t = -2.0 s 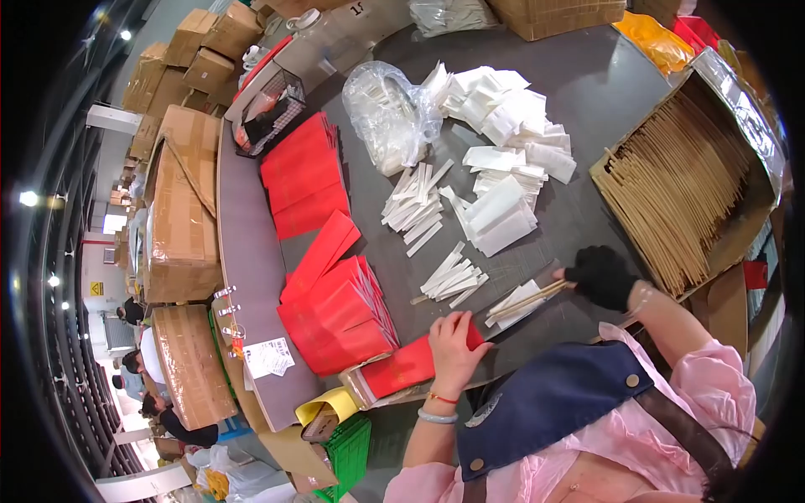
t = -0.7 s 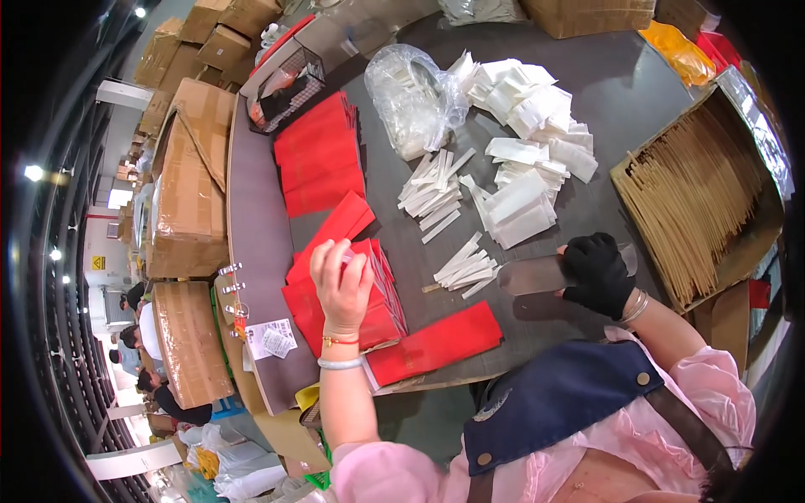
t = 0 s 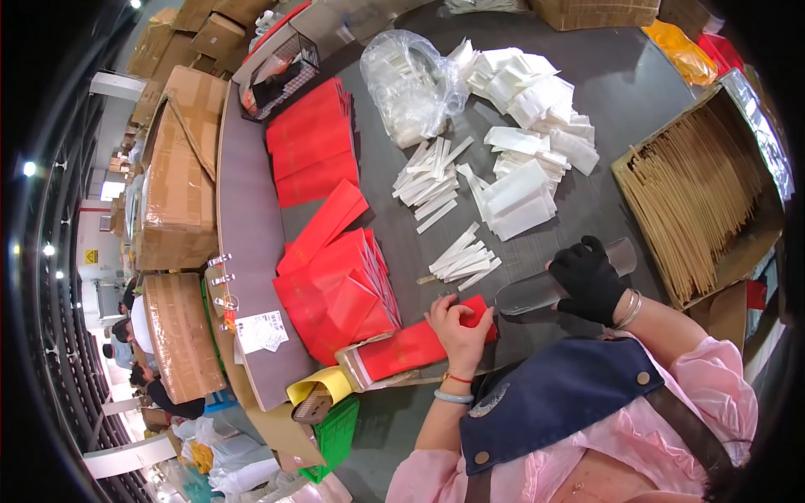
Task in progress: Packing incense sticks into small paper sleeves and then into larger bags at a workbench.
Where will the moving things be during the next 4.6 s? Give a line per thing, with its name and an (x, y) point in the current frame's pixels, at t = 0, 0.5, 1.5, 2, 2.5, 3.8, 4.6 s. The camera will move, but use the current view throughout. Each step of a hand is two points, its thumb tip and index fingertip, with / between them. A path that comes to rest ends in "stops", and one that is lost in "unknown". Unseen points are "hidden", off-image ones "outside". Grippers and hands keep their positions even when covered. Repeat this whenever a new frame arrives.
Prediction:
flat metal guide blade: (560, 280) (538, 286) (538, 286) (538, 286) (566, 256) (550, 260) (559, 292)
stack of red sleeves: (336, 297) (336, 297) (336, 297) (336, 297) (336, 297) (293, 184) (324, 218)
red paper sleeve: (421, 343) (420, 341) (420, 341) (432, 337) (436, 333) hidden hidden
red paper sleeve: hidden hidden hidden hidden hidden (442, 346) (422, 346)
pair of wooden sticks: hidden hidden (620, 203) (540, 280) hidden hidden hidden
left hand: (489, 313)/(468, 311) (474, 286)/(466, 280) (519, 312)/(518, 289) (510, 322)/(497, 287) (514, 309)/(513, 274) (354, 199)/(306, 177) (492, 316)/(444, 293)
right hand: (559, 308)/(552, 269) (536, 296)/(524, 260) (665, 228)/(662, 213) (562, 270)/(560, 262) (522, 304)/(520, 275) (567, 279)/(570, 240) (561, 310)/(554, 274)

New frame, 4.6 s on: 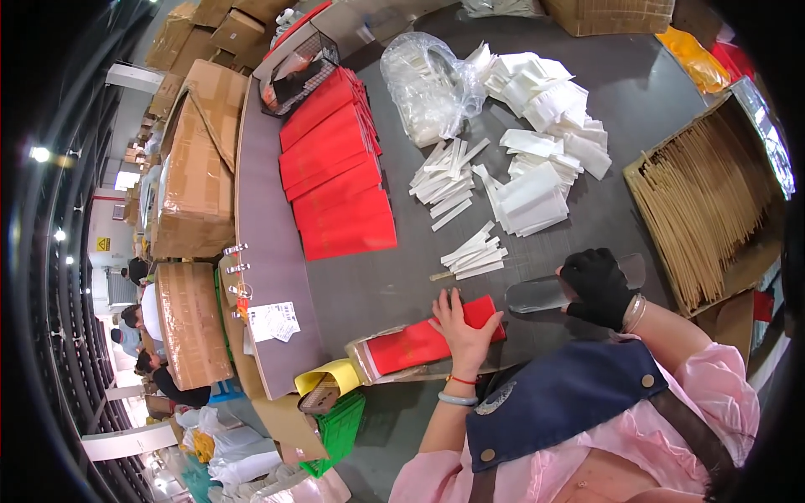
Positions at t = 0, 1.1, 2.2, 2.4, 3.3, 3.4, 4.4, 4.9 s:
flat metal guide blade: (566, 288) (555, 288) (555, 288) (555, 288) (565, 278) (563, 279) (537, 296) (537, 296)
red paper sleeve: (430, 341) (409, 344) (435, 336) (437, 336) (350, 250) stops
red paper sleeve: hidden hidden hidden hidden (431, 333) (430, 333) (453, 326) (453, 326)
pair of wooden sticks: hidden hidden (533, 294) (546, 280) hidden hidden hidden hidden
folded white napkin: hidden (519, 190) (527, 298) (527, 298) hidden hidden hidden hidden
left hand: (501, 315)/(454, 291) (497, 215)/(489, 211) (516, 326)/(503, 292) (518, 320)/(504, 284) (501, 313)/(452, 287) (500, 312)/(451, 287) (501, 210)/(493, 202) (507, 200)/(499, 190)
right hand: (569, 311)/(562, 275) (706, 223)/(709, 215) (568, 289)/(564, 280) (579, 273)/(577, 263) (566, 307)/(566, 266) (565, 309)/(565, 269) (706, 224)/(710, 216) (714, 211)/(713, 205)

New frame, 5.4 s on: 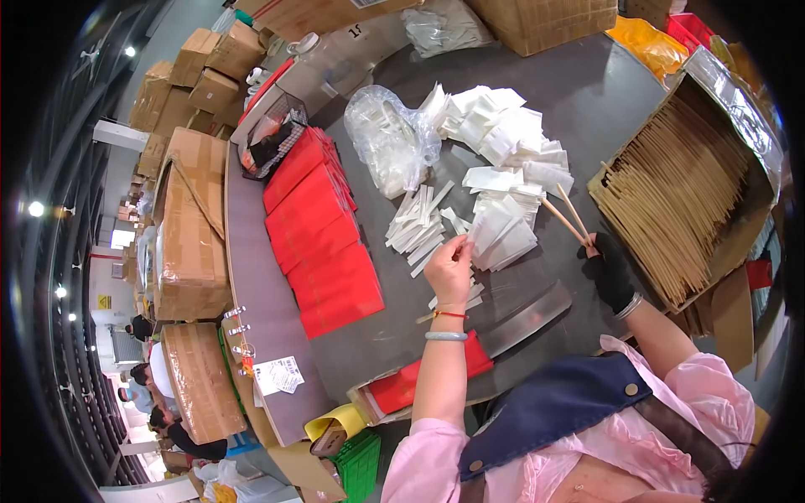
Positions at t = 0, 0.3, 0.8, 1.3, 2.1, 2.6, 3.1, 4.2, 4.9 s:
flat metal guide blade: (522, 323) (522, 323) (522, 323) (522, 323) (545, 289) (522, 326) (528, 317) stops
red paper sleeve: (406, 384) (406, 384) (406, 384) (422, 374) (351, 322) (344, 317) stops
red paper sleeve: hidden hidden hidden hidden (438, 370) (425, 377) stops
pair of wooden sticks: (570, 219) (573, 214) (530, 278) (520, 321) hidden hidden hidden hidden hidden
folded white napkin: (485, 233) (479, 245) (526, 321) (515, 326) hidden hidden hidden hidden hidden
folded white napkin: hidden hidden (482, 249) (482, 249) (482, 249) (482, 249) (482, 249) (515, 311) (523, 322)
left hand: (469, 244)/(462, 238) (462, 260)/(457, 255) (506, 335)/(505, 330) (511, 355)/(492, 323) (400, 324)/(398, 307) (490, 344)/(441, 325) (454, 307)/(450, 307) (499, 324)/(494, 316) (509, 336)/(502, 336)
right hand: (588, 248)/(586, 244) (595, 245)/(591, 245) (578, 274)/(571, 265) (550, 310)/(542, 305) (555, 309)/(555, 269) (532, 349)/(526, 313) (656, 215)/(659, 194) (714, 206)/(718, 188) (707, 202)/(708, 191)

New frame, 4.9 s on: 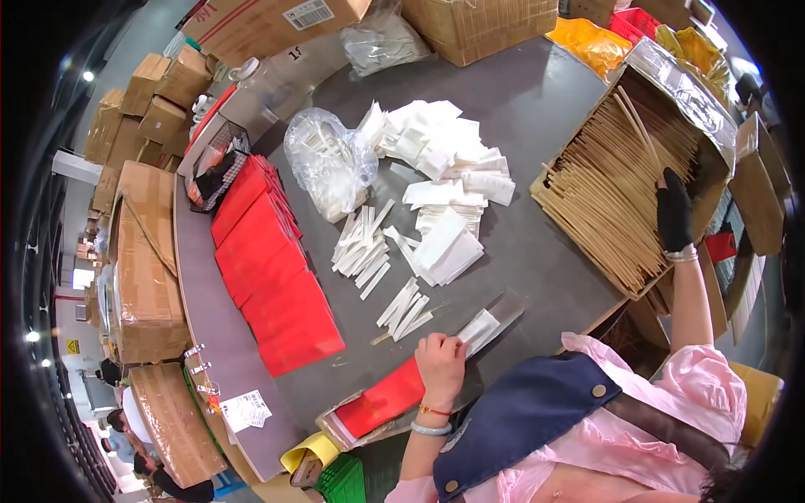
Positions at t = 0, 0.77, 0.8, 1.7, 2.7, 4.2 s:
flat metal guide blade: (498, 318) (498, 318) (498, 318) (494, 317) (477, 335) (501, 292)
red paper sleeve: (387, 396) (399, 389) (403, 385) (294, 339) stops
red paper sleeve: hidden hidden hidden (385, 397) (373, 404) (402, 382)
pair of wooden sticks: (642, 135) (485, 320) (479, 325) hidden hidden hidden
left hand: (466, 346)/(459, 346) (471, 360)/(447, 331) (472, 356)/(448, 327) (448, 357)/(397, 347) (430, 260)/(421, 257) (471, 350)/(455, 317)
right hand: (656, 186)/(656, 176) (504, 309)/(503, 300) (492, 322)/(489, 312) (509, 337)/(495, 300) (642, 202)/(643, 193) (478, 344)/(471, 320)

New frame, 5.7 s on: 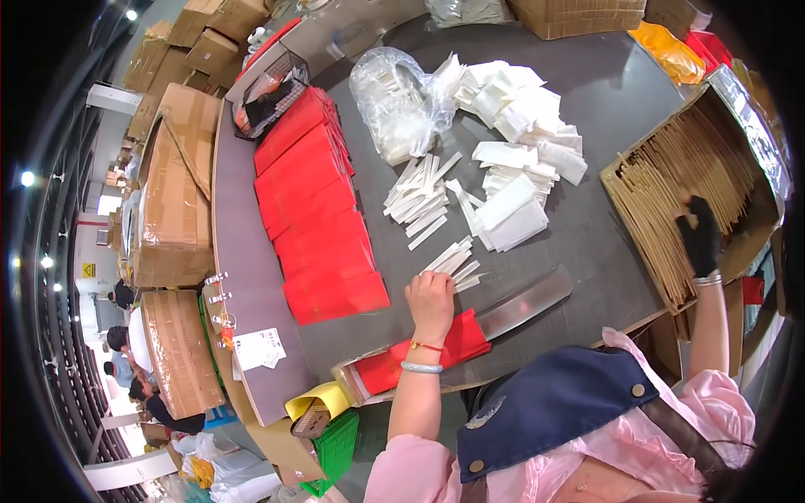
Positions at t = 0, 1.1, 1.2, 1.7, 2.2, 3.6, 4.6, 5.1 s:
flat metal guide blade: (519, 307) (519, 307) (519, 307) (555, 272) (553, 271) (524, 307) (524, 307) (540, 300)
red paper sleeve: (405, 361) (405, 361) (418, 352) (431, 348) (340, 293) (332, 292) stops
folded white napkin: (506, 201) (519, 306) (516, 304) hidden hidden hidden hidden hidden
folded white napkin: hidden hidden hidden (505, 202) (505, 202) (506, 200) (520, 312) hidden
left hand: (451, 282)/(447, 281) (502, 322)/(493, 308) (493, 337)/(479, 311) (506, 326)/(494, 291) (415, 302)/(408, 283) (497, 219)/(482, 212) (507, 338)/(493, 301) (499, 329)/(506, 311)
right hand: (677, 219)/(683, 202) (577, 284)/(566, 273) (566, 293)/(560, 283) (517, 318)/(514, 302) (563, 294)/(566, 252) (692, 227)/(694, 216) (554, 293)/(552, 287) (542, 321)/(534, 283)

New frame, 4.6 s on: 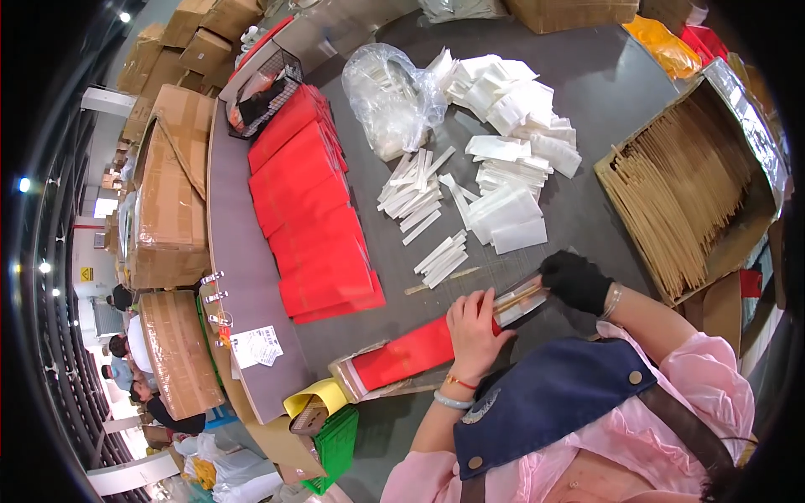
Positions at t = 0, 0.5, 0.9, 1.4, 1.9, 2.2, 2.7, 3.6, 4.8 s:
flat metal guide blade: (522, 302) (536, 293) (546, 279) (510, 301) (514, 293) stops
red paper sleeve: (419, 348) (427, 343) (330, 284) stops
red paper sleeve: hidden hidden (403, 357) (412, 348) (404, 350) (404, 350) (404, 350) (404, 350) (423, 342)
left hand: (503, 331)/(488, 295) (495, 323)/(502, 305) (455, 315)/(420, 292) (482, 312)/(439, 291) (446, 260)/(442, 257) (443, 258)/(440, 254) (447, 271)/(443, 273) (509, 273)/(502, 263) (494, 311)/(501, 292)
right hand: (550, 285)/(548, 280) (538, 314)/(529, 276) (553, 300)/(554, 261) (516, 326)/(516, 292) (633, 217)/(642, 196) (683, 198)/(687, 184) (684, 202)/(683, 194) (582, 251)/(578, 248) (529, 308)/(528, 276)

